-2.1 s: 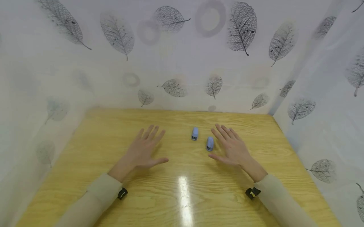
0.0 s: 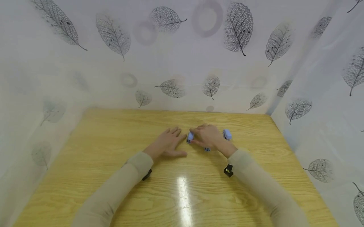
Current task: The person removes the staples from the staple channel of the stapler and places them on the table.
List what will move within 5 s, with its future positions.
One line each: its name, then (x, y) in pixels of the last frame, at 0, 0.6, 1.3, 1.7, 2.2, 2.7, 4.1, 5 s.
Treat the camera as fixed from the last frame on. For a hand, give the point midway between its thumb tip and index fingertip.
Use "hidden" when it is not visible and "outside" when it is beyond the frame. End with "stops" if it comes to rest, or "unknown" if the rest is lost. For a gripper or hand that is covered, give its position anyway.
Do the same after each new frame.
small blue stapler: (191, 137) (184, 142) (176, 147) (166, 149) (157, 150) (153, 151) (154, 149) (157, 149)
left hand: (187, 144) (182, 147) (173, 151) (163, 153) (153, 154) (150, 154) stops
right hand: (190, 136) (184, 143) (178, 147) (170, 150) (160, 151) (154, 152) (154, 150) (162, 147)

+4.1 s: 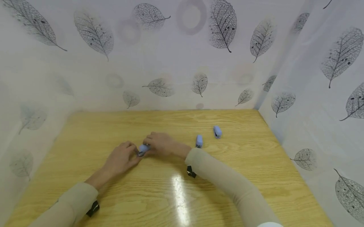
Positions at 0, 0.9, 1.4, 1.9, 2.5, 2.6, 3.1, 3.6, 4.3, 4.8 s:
right hand: (144, 151) (152, 148) (151, 144) (146, 141) (145, 140) (146, 139) (146, 146) (140, 152) stops

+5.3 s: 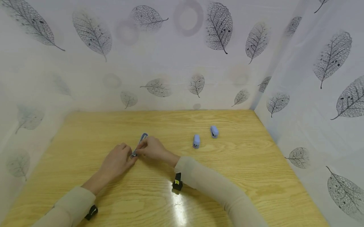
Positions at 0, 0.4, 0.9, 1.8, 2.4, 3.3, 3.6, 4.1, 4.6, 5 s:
small blue stapler: (196, 141) (196, 141) (196, 141) (196, 141) (196, 141) (196, 141) (196, 141) (195, 142) (185, 149) (177, 154)
strip of metal staples: hidden hidden (145, 148) (136, 177) (134, 179) (134, 179) (134, 179) (134, 179) (134, 179) hidden
left hand: (133, 158) (132, 158) (133, 158) (132, 157) (133, 158) (132, 158) (132, 158) (132, 158) (141, 155) (159, 159)
right hand: (135, 152) (138, 150) (147, 149) (135, 176) (155, 159) (191, 141) (195, 143) (197, 143) (187, 150) (178, 154)

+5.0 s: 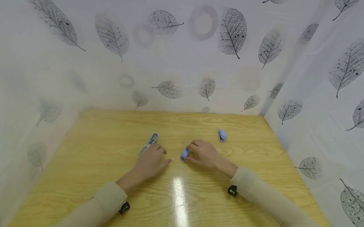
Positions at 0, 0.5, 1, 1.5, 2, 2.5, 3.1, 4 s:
left hand: (168, 158) (175, 161) stops
right hand: (186, 155) (183, 156) (182, 156) (179, 157) (179, 156) (179, 155) (184, 152) (191, 149)

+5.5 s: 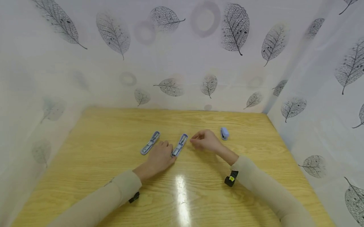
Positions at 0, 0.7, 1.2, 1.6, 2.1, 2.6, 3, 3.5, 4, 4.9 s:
right hand: (191, 141) (179, 149) (177, 149) (176, 150) (176, 152) (182, 148) (186, 153) (182, 165) (186, 159) (219, 134)

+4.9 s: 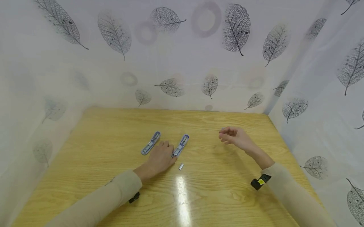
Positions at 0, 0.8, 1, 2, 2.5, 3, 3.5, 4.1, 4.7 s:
small blue stapler: hidden (225, 134) (226, 134) (226, 138) (222, 143) (217, 149) (214, 154) stops
left hand: (173, 156) (173, 156) (173, 156) (175, 156) (191, 153) (201, 156) (206, 159) (211, 158) (209, 156)
right hand: (220, 135) (223, 134) (224, 134) (226, 138) (222, 145) (216, 150) (215, 155) (220, 153) (217, 153)

